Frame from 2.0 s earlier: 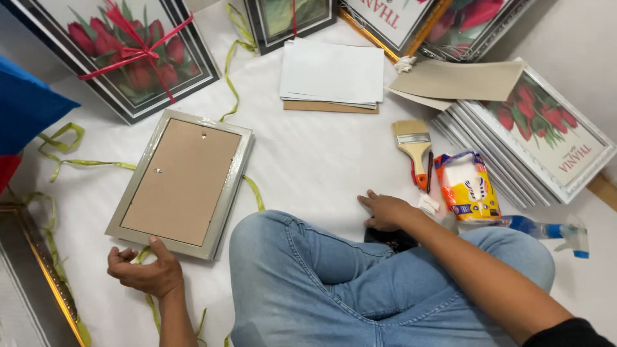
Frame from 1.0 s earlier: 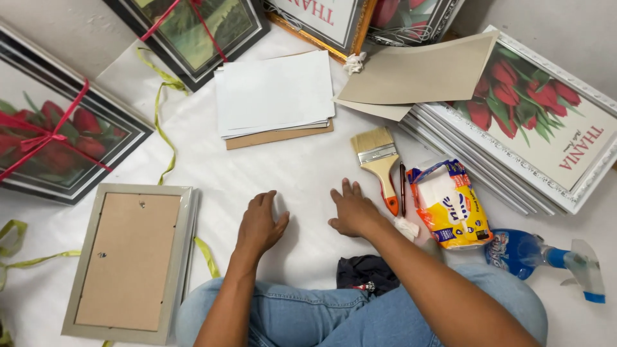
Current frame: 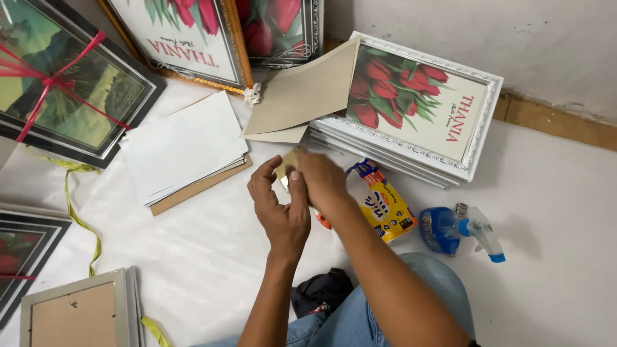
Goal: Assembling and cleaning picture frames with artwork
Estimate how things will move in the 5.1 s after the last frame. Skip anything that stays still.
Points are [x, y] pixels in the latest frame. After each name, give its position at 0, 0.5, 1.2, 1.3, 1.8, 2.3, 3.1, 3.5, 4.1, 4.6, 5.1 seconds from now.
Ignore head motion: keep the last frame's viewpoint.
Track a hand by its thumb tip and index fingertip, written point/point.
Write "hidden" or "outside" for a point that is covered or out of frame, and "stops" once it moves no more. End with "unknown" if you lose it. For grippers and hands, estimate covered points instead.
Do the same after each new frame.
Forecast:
white picture frame with tulip print: [413, 103] [413, 103] [413, 102] [412, 102] [412, 96] [416, 92] [202, 227] [150, 314] [186, 282] [194, 253] [164, 243]
left hand: [295, 172]/[281, 157] [344, 138]/[327, 111] [328, 131]/[310, 117] [329, 129]/[311, 118] [321, 107]/[311, 111] [323, 104]/[306, 110] [151, 335]/[146, 303] outside outside/[70, 333] [112, 290]/[122, 294] [82, 295]/[92, 293]
right hand: [291, 166]/[293, 175] [412, 106]/[464, 95] [442, 120]/[499, 121] [441, 121]/[496, 121] [459, 115]/[493, 121] [482, 112]/[511, 121] [302, 156]/[305, 167] [238, 198]/[245, 195] [251, 206]/[260, 192] [250, 209]/[251, 202] [252, 187]/[248, 174]

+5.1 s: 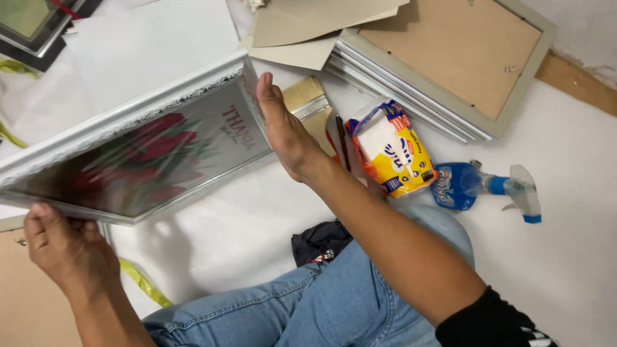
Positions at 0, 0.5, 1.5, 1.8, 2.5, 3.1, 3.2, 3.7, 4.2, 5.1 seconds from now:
grey-backed picture frame: [29, 294] [29, 294] [29, 294] [29, 294] [29, 294] [14, 334] [18, 332] [18, 330] [17, 331] [34, 321]
white picture frame with tulip print: [145, 149] [156, 176] [204, 207] [222, 206] [224, 203] [222, 202] [223, 202] [224, 201] stops
brown backing board: hidden hidden [206, 202] [225, 200] stops
left hand: [38, 206]/[52, 206] outside/[58, 203] [134, 247]/[119, 244] [157, 243]/[152, 249] [154, 232]/[111, 248] [96, 267]/[42, 276] [98, 272]/[46, 278] [92, 277]/[48, 277] [86, 281]/[57, 281] [112, 272]/[68, 276]
right hand: [268, 83]/[251, 76] [262, 97]/[237, 101] [253, 152]/[264, 134] [256, 156]/[272, 137] [268, 172]/[280, 143] [263, 175]/[275, 150] [263, 175]/[276, 152] [264, 175]/[277, 153] [266, 175]/[277, 152] [268, 173]/[277, 147]

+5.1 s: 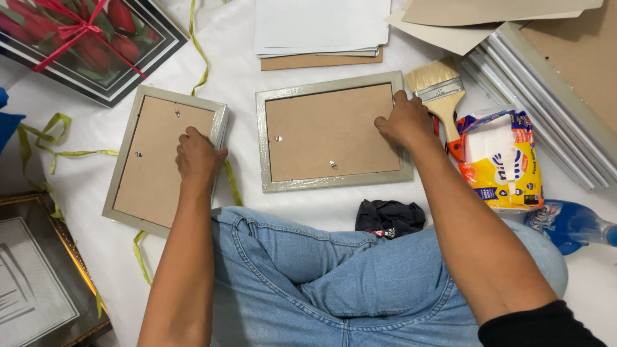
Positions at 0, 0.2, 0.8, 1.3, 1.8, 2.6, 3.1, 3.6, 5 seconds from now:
white picture frame with tulip print: [334, 132] [332, 131] [324, 127] [321, 131] [322, 131] [327, 130] [326, 128] stops
red utility knife: hidden hidden [426, 123] [424, 112] [399, 78] [394, 95] [396, 130] [391, 154] [267, 162]
left hand: [224, 151]/[197, 139] [243, 108]/[210, 97] [264, 113]/[247, 111] [259, 119]/[246, 117] [274, 147]/[241, 109] [289, 159]/[252, 114] [289, 157]/[251, 113] [283, 139]/[251, 115] [263, 116]/[253, 110]
right hand: [382, 119]/[398, 101] [383, 119]/[398, 100] [434, 108]/[451, 104] [421, 121]/[437, 118] [400, 95]/[403, 72] [397, 110]/[392, 95] [403, 147]/[404, 134] [396, 163]/[398, 156] [269, 167]/[270, 157]

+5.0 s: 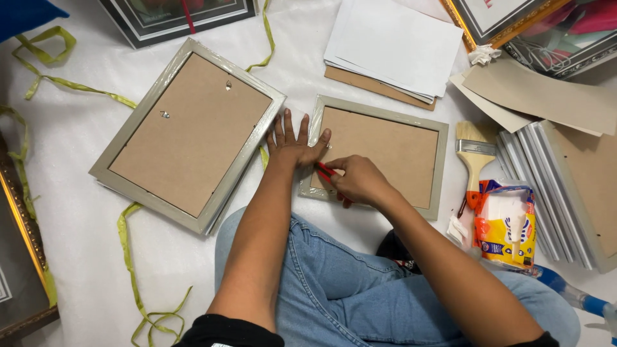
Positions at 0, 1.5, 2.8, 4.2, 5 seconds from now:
red utility knife: [329, 173] [448, 206] [430, 127] [442, 213] [357, 191]
left hand: [328, 129]/[304, 117] [337, 163]/[305, 116] stops
right hand: [337, 180]/[328, 170] [476, 219]/[447, 208] [455, 133]/[434, 130] [450, 232]/[447, 223] [379, 193]/[365, 189]

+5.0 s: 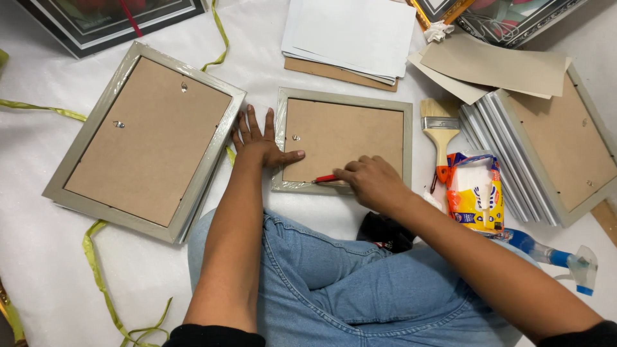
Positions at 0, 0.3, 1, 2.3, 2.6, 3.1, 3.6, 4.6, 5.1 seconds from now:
red utility knife: [330, 178] [397, 181] [332, 132] [324, 169] [381, 152] [431, 116] [400, 135] stops
left hand: [304, 153]/[269, 110] [305, 152]/[269, 110] [310, 156]/[269, 111] [301, 167]/[268, 107] [305, 162]/[267, 111] [304, 162]/[267, 113] [284, 128]/[274, 125] [278, 139]/[260, 127] [284, 136]/[278, 135]
right hand: [351, 178]/[338, 176] [424, 182]/[407, 179] [340, 137]/[335, 132] [339, 172]/[331, 165] [403, 160]/[392, 153] [421, 129]/[427, 129] [407, 151]/[411, 149] [411, 150]/[411, 146] [402, 147]/[406, 145]

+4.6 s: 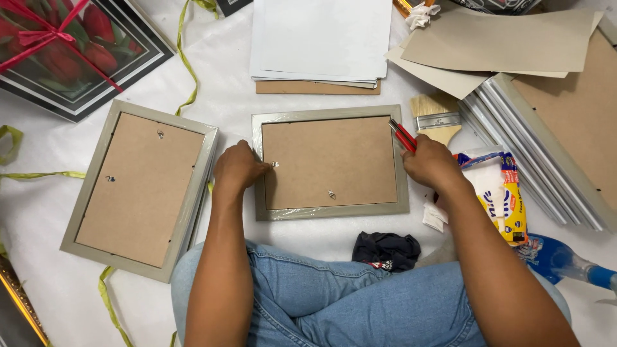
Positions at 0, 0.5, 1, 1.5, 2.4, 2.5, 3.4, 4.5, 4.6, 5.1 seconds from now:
brown backing board: [331, 162] [326, 163] [327, 163] [328, 162] [322, 159] [321, 156] [326, 78] [158, 17] [159, 22] [159, 22]
red utility knife: [404, 137] [401, 135] [398, 138] [396, 140] [403, 137] [412, 136] [436, 110] [268, 11] [283, 7] [433, 147]
left hand: [265, 169]/[249, 158] [270, 165]/[266, 163] [267, 165]/[269, 163] [268, 166]/[271, 159] [269, 137]/[262, 150] [269, 125]/[256, 128] [197, 100]/[206, 98] [216, 92]/[207, 96] [221, 95]/[214, 98] [279, 134]/[270, 116]
right hand: [412, 156]/[417, 148] [401, 154]/[411, 148] [399, 157]/[407, 154] [398, 157]/[403, 156] [405, 156]/[411, 157] [414, 160]/[423, 152] [410, 114]/[416, 109] [246, 11]/[254, 2] [260, 9]/[266, 3] [417, 168]/[438, 131]

